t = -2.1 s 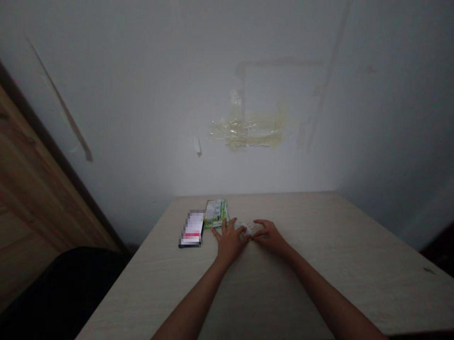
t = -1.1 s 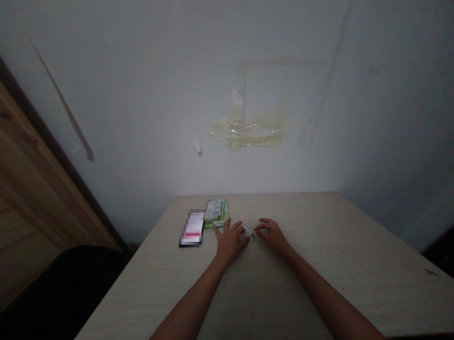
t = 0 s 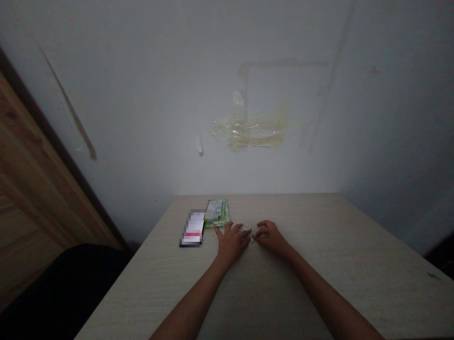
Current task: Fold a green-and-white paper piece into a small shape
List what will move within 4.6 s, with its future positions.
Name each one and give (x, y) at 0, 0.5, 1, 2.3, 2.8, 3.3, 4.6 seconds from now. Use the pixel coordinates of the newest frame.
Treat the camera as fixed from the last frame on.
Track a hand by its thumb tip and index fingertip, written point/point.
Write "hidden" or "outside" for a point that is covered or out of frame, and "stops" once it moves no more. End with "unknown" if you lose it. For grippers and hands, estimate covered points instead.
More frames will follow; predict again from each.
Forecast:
left hand: (249, 238)/(252, 232) (249, 238)/(252, 232) (250, 238)/(252, 231) (249, 239)/(252, 230) (249, 239)/(251, 230) (250, 241)/(250, 231) (239, 235)/(239, 236)

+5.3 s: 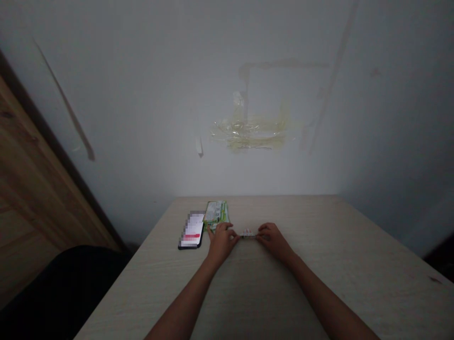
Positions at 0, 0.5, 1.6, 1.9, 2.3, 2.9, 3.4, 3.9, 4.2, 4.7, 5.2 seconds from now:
left hand: (238, 238)/(237, 238) (239, 236)/(237, 238) (242, 235)/(238, 238) (242, 235)/(242, 230) (247, 238)/(250, 236) (248, 238)/(248, 237) (247, 238)/(245, 239) (246, 241)/(246, 239) stops

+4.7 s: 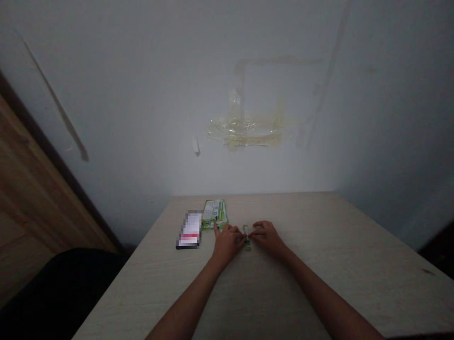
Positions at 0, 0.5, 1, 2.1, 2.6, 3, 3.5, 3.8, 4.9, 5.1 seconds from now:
right hand: (253, 236)/(250, 235) (252, 236)/(250, 236) (252, 233)/(250, 232) (252, 229)/(249, 225) (253, 231)/(252, 230) (252, 233)/(250, 233) (252, 235)/(250, 235) (251, 239)/(250, 238) (252, 243)/(250, 241) (252, 245)/(251, 243)

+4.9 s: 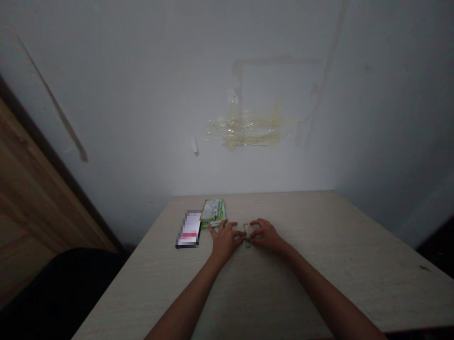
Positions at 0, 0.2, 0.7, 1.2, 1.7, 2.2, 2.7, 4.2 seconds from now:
right hand: (251, 242)/(249, 240) (251, 244)/(250, 241) (252, 247)/(251, 245) (252, 246)/(251, 244) (252, 250)/(251, 246) (252, 244)/(251, 242) (252, 235)/(251, 234) (252, 227)/(251, 225)

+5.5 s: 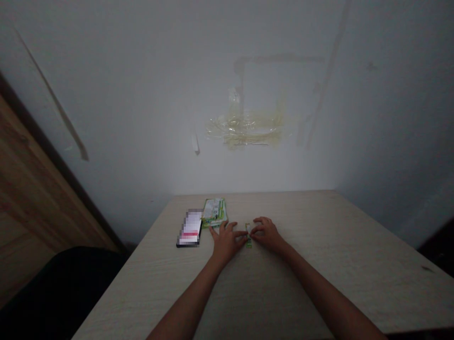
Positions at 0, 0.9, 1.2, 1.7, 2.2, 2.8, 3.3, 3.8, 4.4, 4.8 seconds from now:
right hand: (252, 235)/(251, 234) (253, 248)/(252, 245) (253, 247)/(252, 244) (253, 236)/(251, 234) (252, 230)/(251, 229) (252, 227)/(249, 222) (254, 230)/(251, 225) (252, 232)/(249, 231) (254, 226)/(250, 223) (255, 228)/(250, 221)

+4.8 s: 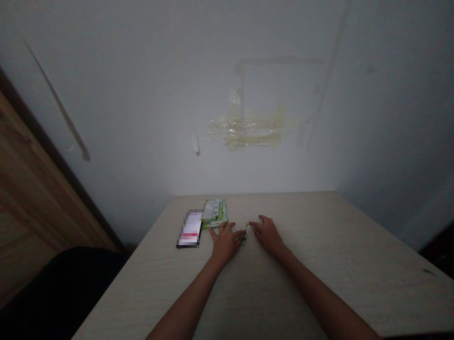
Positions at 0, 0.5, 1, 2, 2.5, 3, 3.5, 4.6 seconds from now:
right hand: (256, 229)/(251, 222) (255, 232)/(253, 229) (254, 232)/(251, 229) (252, 231)/(250, 227) (251, 232)/(249, 228) (254, 229)/(252, 226) (254, 229)/(250, 228) (254, 237)/(251, 235)

